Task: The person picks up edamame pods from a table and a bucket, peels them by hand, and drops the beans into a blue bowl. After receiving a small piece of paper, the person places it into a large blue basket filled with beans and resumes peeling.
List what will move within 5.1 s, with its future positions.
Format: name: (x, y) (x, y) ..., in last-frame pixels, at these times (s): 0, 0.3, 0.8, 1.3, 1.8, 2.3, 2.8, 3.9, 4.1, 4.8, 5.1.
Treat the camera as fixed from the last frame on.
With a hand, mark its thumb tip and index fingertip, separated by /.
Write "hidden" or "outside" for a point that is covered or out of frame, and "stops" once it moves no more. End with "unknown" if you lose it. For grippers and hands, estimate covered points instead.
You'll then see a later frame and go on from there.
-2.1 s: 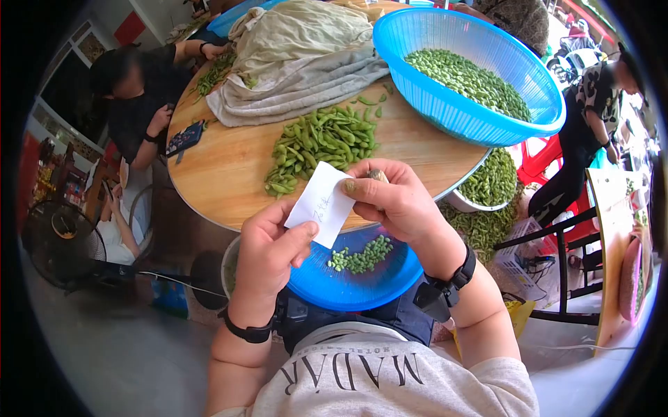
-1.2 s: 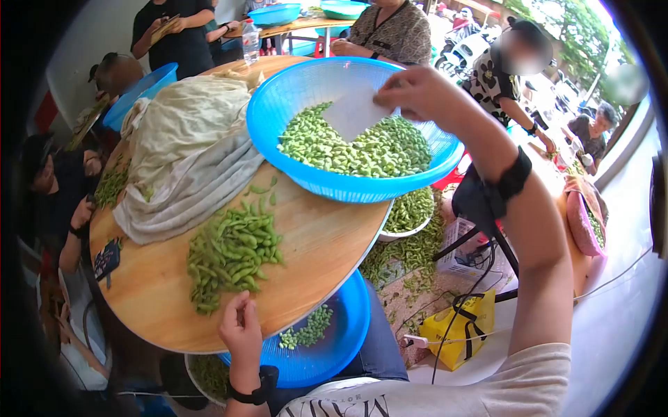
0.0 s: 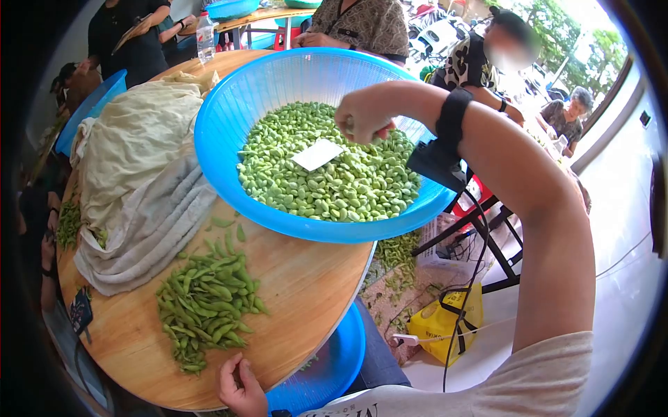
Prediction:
small white paper slip: (317, 154) (305, 161) (303, 164) (303, 166) (301, 157) (301, 157) (301, 157) hidden hidden hidden hidden
small tape-wrapped peeling tool: (348, 123) hidden hidden hidden hidden hidden hidden hidden (269, 394) outside outside
green edamame pod: hidden hidden hidden hidden hidden hidden hidden (216, 372) (246, 407) outside outside
left hand: (237, 358)/(231, 350) (237, 358)/(232, 351) (237, 360)/(233, 354) (239, 361)/(237, 355) (237, 361)/(234, 355) (243, 362)/(239, 355) (239, 366)/(238, 363) (214, 377)/(212, 368) (248, 410)/(243, 401) outside outside
right hand: (366, 143)/(358, 141) (317, 158)/(319, 147) (305, 152)/(302, 134) (326, 166)/(318, 157) (319, 145)/(312, 142) (295, 140)/(296, 136) (304, 116)/(305, 115) (302, 393)/(296, 389) (259, 406)/(263, 398) outside outside

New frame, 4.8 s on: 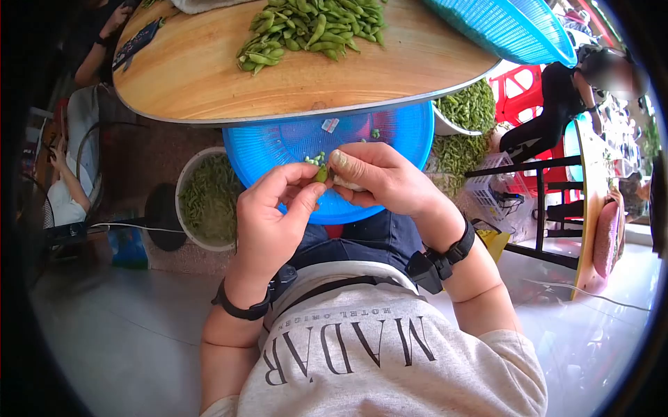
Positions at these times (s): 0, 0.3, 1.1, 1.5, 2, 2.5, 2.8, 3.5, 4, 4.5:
small tape-wrapped peeling tool: (347, 183) (354, 185) (358, 161) (355, 151) (366, 135) (359, 69) (370, 66) (335, 89) (339, 137) hidden
green edamame pod: (320, 175) (328, 178) (329, 177) (281, 173) hidden hidden hidden hidden hidden hidden
green edamame pod: hidden hidden hidden hidden (256, 42) (312, 71) (326, 91) (300, 114) (313, 126) (317, 137)
left hand: (318, 187)/(316, 173) (324, 188)/(323, 176) (330, 172)/(332, 172) (279, 177)/(281, 171) (258, 64)/(264, 51) (298, 79)/(299, 74) (296, 80)/(298, 94) (305, 127)/(297, 110) (308, 140)/(305, 128) (310, 133)/(316, 138)
right hand: (337, 150)/(330, 185) (338, 156)/(346, 190) (334, 178)/(346, 168) (346, 164)/(342, 149) (350, 146)/(352, 135) (333, 77)/(335, 75) (345, 68)/(345, 82) (311, 88)/(316, 107) (324, 101)/(315, 141) (317, 128)/(324, 144)

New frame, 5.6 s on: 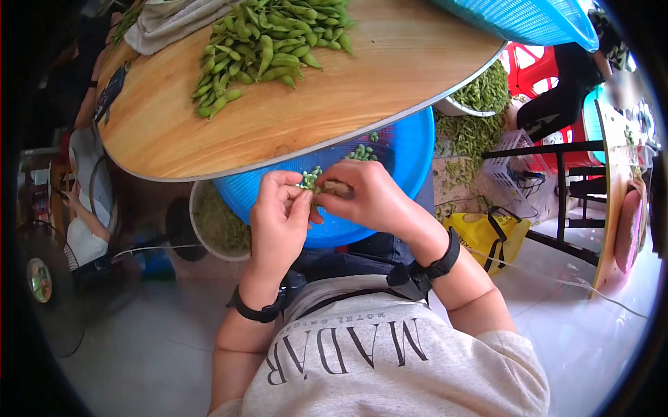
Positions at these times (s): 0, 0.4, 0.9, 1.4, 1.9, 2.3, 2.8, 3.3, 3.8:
small tape-wrapped peeling tool: (336, 189) (357, 168) (339, 213) (324, 211) hidden hidden hidden (354, 195) (335, 221)
green edamame pod: (312, 191) (294, 178) (289, 199) (284, 231) (289, 236) (290, 223) (305, 199) (314, 221) (307, 229)
left hand: (309, 193)/(301, 179) (286, 182)/(292, 169) (286, 197)/(289, 182) (294, 240)/(289, 229) (288, 243)/(288, 232) (299, 217)/(300, 217) (306, 196)/(309, 189) (314, 227)/(309, 207) (316, 231)/(317, 211)
right hand: (325, 201)/(326, 185) (349, 176)/(344, 155) (321, 222)/(321, 218) (302, 226)/(309, 223) (286, 224)/(305, 242) (299, 214)/(313, 222) (330, 195)/(330, 197) (344, 201)/(345, 192) (328, 230)/(326, 224)

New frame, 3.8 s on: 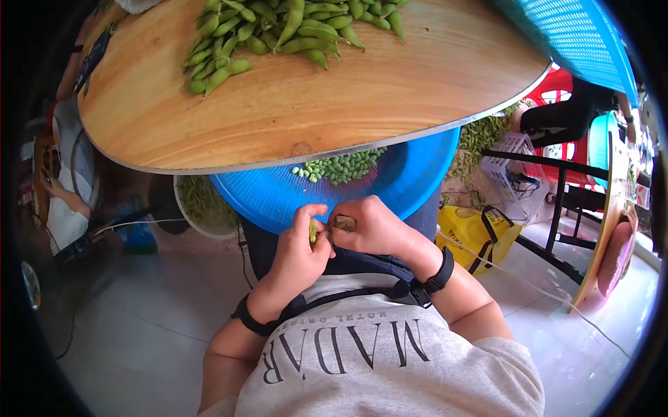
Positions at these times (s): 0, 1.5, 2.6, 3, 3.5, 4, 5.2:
small tape-wrapped peeling tool: (344, 222) (274, 261) hidden hidden hidden (363, 207) (370, 176)
green edamame pod: hidden (164, 114) (306, 257) (295, 256) (308, 234) (334, 227) hidden
left hand: (324, 232)/(326, 211) (194, 182)/(187, 171) (310, 260)/(301, 246) (308, 256)/(296, 242) (285, 215)/(305, 226) (325, 218)/(329, 226) (173, 132)/(170, 113)
right hand: (337, 232)/(334, 224) (245, 279)/(248, 259) (335, 233)/(327, 258) (318, 233)/(319, 250) (321, 238)/(331, 232) (346, 226)/(343, 208) (346, 189)/(348, 176)

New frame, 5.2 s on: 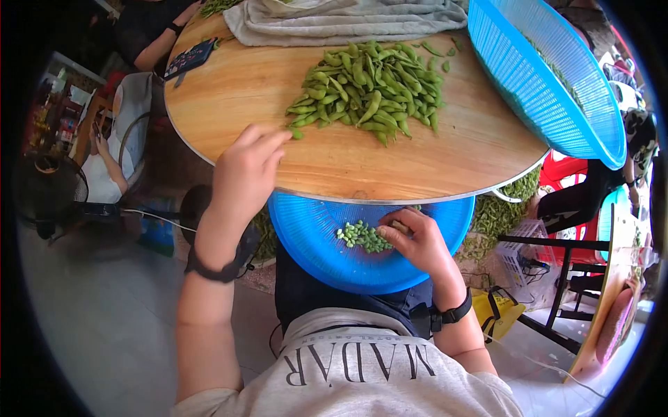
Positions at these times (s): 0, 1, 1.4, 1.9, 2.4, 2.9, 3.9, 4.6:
small tape-wrapped peeling tool: (400, 226) hidden hidden (366, 252) (383, 246) (430, 146) hidden hidden
green edamame pod: (295, 133) (320, 265) (322, 263) (333, 260) (307, 246) hidden hidden hidden
green edamame pod: hidden hidden hidden hidden hidden (399, 128) (359, 251) (362, 241)
left hand: (278, 154)/(280, 141) (323, 257)/(322, 253) (330, 260)/(332, 255) (331, 252)/(328, 240) (297, 241)/(299, 233) (312, 217)/(319, 209) (360, 264)/(363, 244) (350, 233)/(359, 246)
right hand: (381, 232)/(384, 224) (333, 240)/(331, 261) (333, 254)/(340, 271) (340, 263)/(356, 252) (366, 257)/(363, 245) (412, 140)/(419, 134) (363, 246)/(367, 259) (369, 249)/(371, 253)

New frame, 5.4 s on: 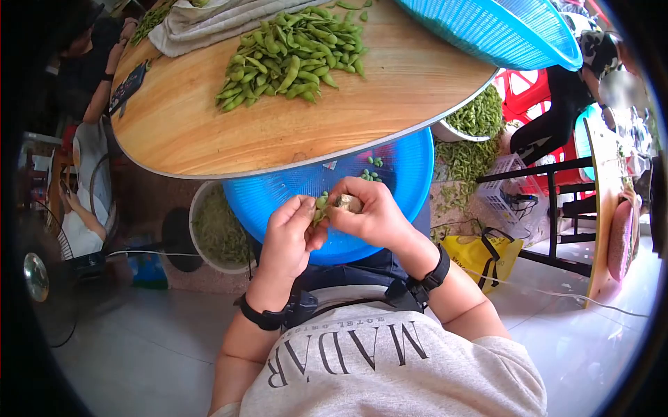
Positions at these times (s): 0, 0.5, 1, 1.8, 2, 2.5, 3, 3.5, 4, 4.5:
small tape-wrapped peeling tool: (348, 203) (337, 207) (354, 190) (350, 196) (365, 198) (306, 52) (324, 169) (326, 229) hidden hidden
green edamame pod: (320, 207) (323, 217) (322, 207) (329, 213) (280, 209) hidden hidden hidden hidden hidden
green edamame pod: hidden hidden hidden hidden hidden (286, 77) (286, 181) (301, 217) (310, 213) (334, 196)
left hand: (309, 198)/(321, 209) (320, 219)/(327, 216) (316, 213)/(312, 200) (323, 214)/(319, 196) (272, 214)/(275, 207) (223, 201)/(221, 191) (289, 198)/(281, 184) (300, 231)/(294, 217) (304, 215)/(311, 210) (335, 207)/(330, 196)
right hand: (330, 213)/(332, 210) (333, 218)/(329, 205) (344, 196)/(345, 188) (337, 212)/(338, 207) (355, 204)/(348, 193) (283, 60)/(300, 59) (310, 147)/(304, 173) (308, 200)/(313, 231) (313, 207)/(319, 219) (346, 185)/(343, 209)

